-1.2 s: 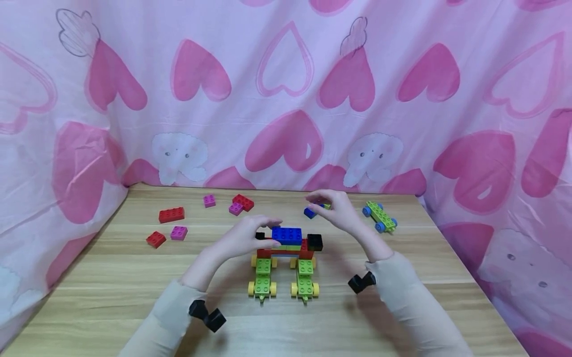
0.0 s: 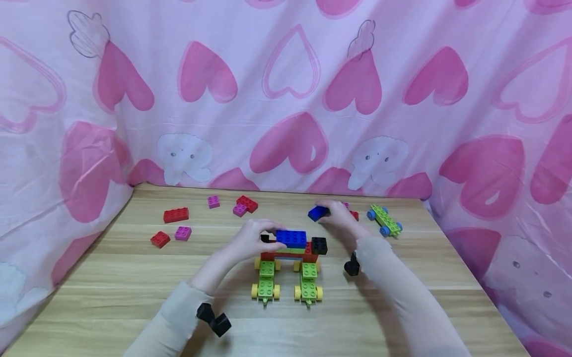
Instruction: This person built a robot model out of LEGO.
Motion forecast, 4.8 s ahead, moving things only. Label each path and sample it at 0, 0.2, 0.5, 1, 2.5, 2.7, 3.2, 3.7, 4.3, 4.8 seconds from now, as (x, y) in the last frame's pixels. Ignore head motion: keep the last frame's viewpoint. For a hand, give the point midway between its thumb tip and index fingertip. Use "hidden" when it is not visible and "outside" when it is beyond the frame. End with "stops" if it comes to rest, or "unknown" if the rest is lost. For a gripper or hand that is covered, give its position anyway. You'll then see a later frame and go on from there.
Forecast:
blue 2x4 brick: (319, 212) (319, 212) (318, 213) (315, 214) (308, 210) (304, 211) (295, 222) (293, 228) stops
left hand: (287, 240) (287, 240) (287, 240) (287, 240) (286, 238) (282, 229) (280, 217) (284, 227) (283, 231) (284, 232)
right hand: (317, 213) (316, 213) (315, 213) (312, 214) (306, 211) (302, 212) (291, 223) (289, 231) stops

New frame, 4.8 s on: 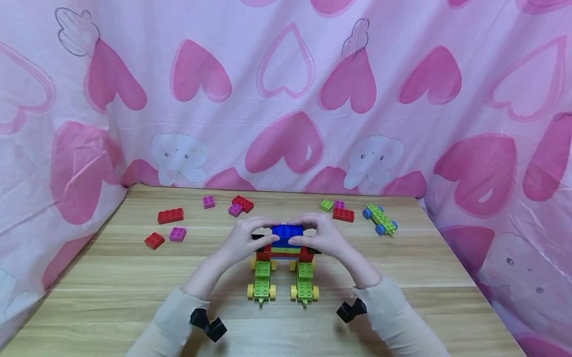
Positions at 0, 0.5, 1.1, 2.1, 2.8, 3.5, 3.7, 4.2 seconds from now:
left hand: (280, 232) (279, 234) (279, 234) (268, 227) (226, 218) (177, 210) (174, 210) (172, 213)

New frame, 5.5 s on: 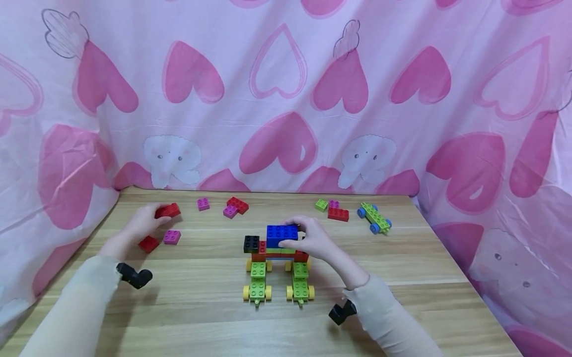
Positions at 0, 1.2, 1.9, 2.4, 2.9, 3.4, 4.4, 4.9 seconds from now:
red 2x4 brick: (167, 211) (239, 201) (267, 224) stops
left hand: (167, 212) (242, 202) (271, 224) (273, 228) stops

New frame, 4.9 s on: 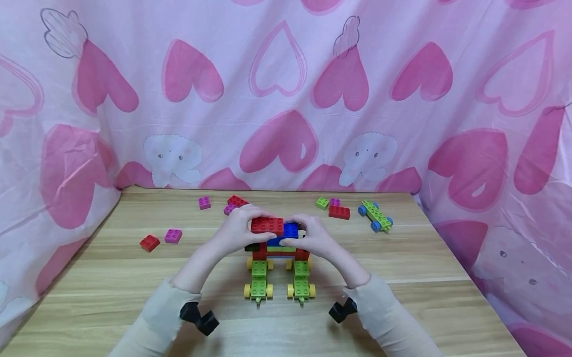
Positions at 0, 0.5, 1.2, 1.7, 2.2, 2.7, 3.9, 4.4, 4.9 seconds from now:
red 2x4 brick: (339, 212) (339, 212) (339, 212) (340, 211) (340, 212) (338, 214) (336, 214) (328, 209) (310, 208)
right hand: (281, 234) (289, 227) (338, 205) (338, 211) (340, 212) (339, 216) (335, 215) (325, 211) (306, 210)

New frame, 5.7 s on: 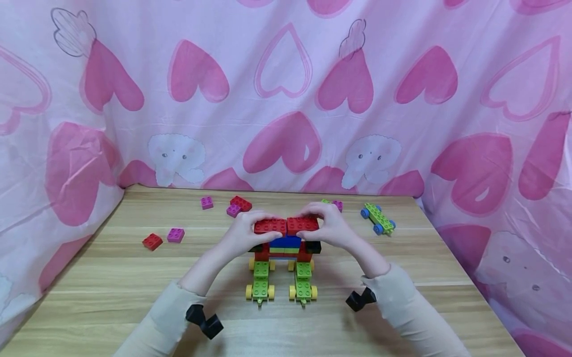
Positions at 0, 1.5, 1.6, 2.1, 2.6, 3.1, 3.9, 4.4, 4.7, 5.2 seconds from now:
left hand: (281, 227) (282, 228) (281, 227) (279, 223) (247, 201) (241, 196) (243, 204) stops

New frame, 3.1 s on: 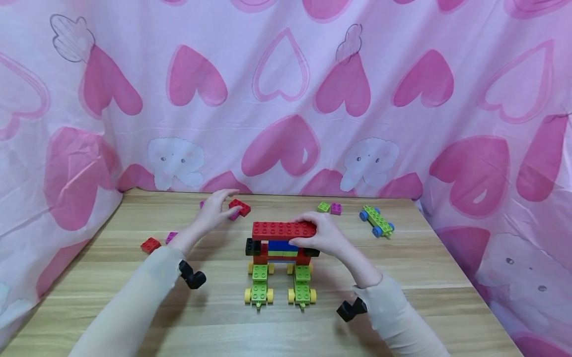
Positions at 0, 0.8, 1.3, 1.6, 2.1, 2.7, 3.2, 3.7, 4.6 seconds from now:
red 2x4 brick: (240, 207) (242, 208) (243, 207) (243, 207) (243, 206) (249, 204) (255, 216) (250, 226) (246, 232)
left hand: (239, 199) (242, 207) (244, 207) (245, 208) (245, 206) (252, 206) (253, 220) (255, 232) (251, 239)

